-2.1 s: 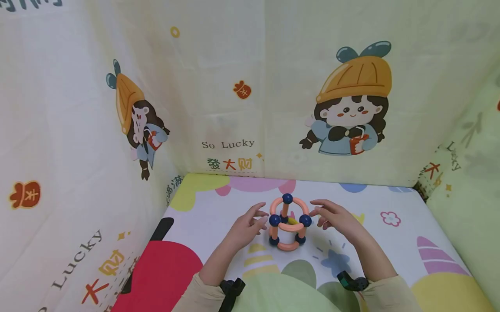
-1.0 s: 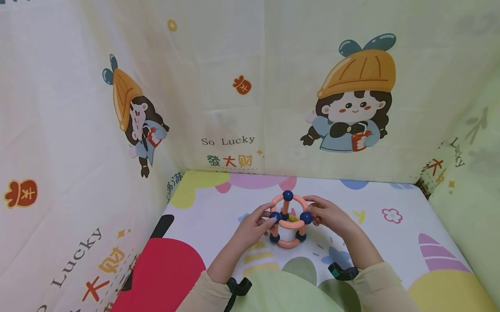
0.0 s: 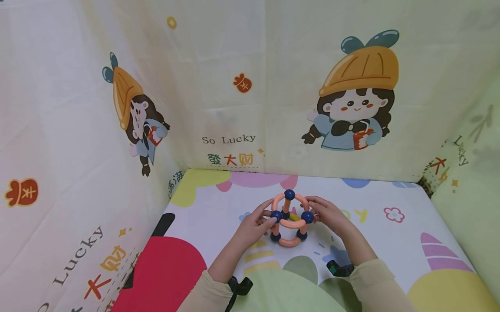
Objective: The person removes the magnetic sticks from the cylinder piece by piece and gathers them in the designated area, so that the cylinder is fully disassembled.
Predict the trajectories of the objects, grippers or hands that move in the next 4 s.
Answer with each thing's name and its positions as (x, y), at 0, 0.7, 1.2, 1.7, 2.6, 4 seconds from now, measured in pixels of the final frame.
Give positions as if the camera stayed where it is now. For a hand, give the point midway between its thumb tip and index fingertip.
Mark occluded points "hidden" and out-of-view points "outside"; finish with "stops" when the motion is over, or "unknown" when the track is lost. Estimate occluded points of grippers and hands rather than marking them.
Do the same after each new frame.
curved pink magnetic stick: (303, 200) (303, 201) (303, 201) (304, 203) (307, 213) (301, 221)
left hand: (275, 211) (277, 233) (279, 237) (278, 236) (270, 225) (262, 203)
right hand: (306, 203) (300, 217) (297, 220) (299, 220) (298, 229) (308, 217)

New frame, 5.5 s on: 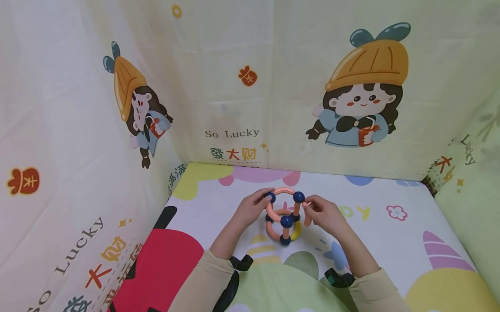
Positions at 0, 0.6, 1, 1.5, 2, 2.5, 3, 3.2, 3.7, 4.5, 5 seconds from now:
curved pink magnetic stick: (308, 215) (314, 211) (320, 214) (326, 214) (326, 214) (325, 213) (330, 213) stops
left hand: (273, 194) (273, 193) (266, 193) (270, 227) (286, 238) (288, 241) (289, 241) (289, 241) (287, 242) (282, 243) (281, 243)
right hand: (303, 207) (315, 204) (323, 209) (332, 210) (333, 211) (328, 206) (299, 213) (295, 215) (294, 216) (296, 219) (296, 221)

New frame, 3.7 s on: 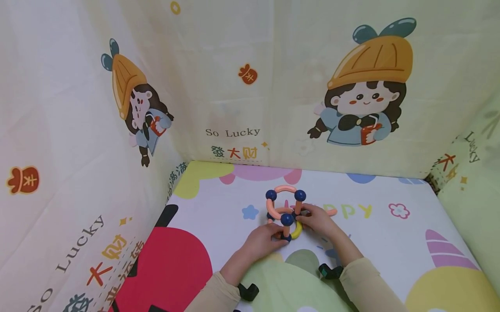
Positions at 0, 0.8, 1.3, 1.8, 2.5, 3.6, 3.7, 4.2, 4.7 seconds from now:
left hand: (288, 241) (283, 242) (282, 242) (271, 232) (272, 181) (289, 194) (288, 194) (291, 190) (276, 183)
right hand: (295, 216) (297, 218) (297, 220) (300, 217) (301, 200) stops

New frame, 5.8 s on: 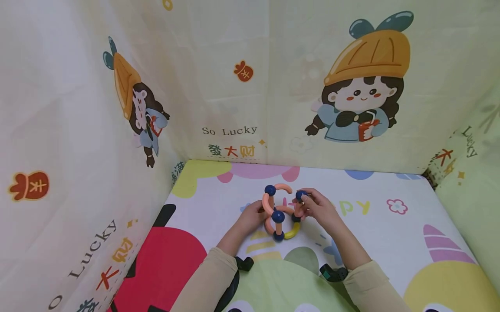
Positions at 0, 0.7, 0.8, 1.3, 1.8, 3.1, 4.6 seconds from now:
dark blue magnetic ball: (301, 195) (315, 191) (318, 193) (323, 199) stops
right hand: (300, 195) (313, 190) (316, 192) (322, 200) (322, 202) (300, 209) (298, 211)

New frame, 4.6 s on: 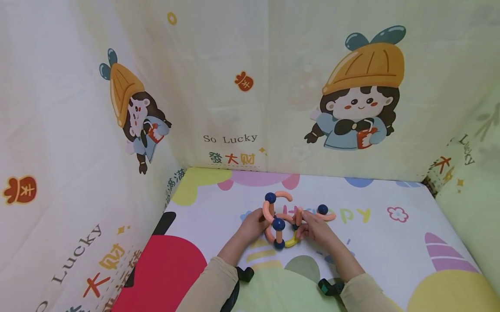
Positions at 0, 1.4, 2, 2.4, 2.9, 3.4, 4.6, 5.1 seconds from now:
straight pink magnetic stick: (298, 217) (324, 221) (326, 223) (325, 223) stops
right hand: (298, 217) (331, 223) (333, 224) (333, 224) (328, 216) (303, 201) (277, 198) (277, 197)

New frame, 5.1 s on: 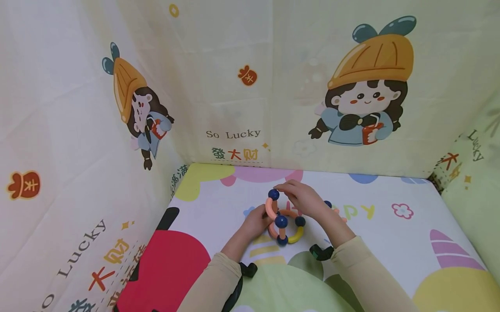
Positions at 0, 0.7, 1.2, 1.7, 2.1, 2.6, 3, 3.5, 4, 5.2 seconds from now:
curved pink magnetic stick: (285, 191) (294, 194) (304, 199) (324, 212) (335, 220) (337, 228) stops
right hand: (281, 194) (289, 198) (302, 201) (323, 214) (335, 220) (337, 227) (338, 228) (329, 224) (292, 227) (282, 236)

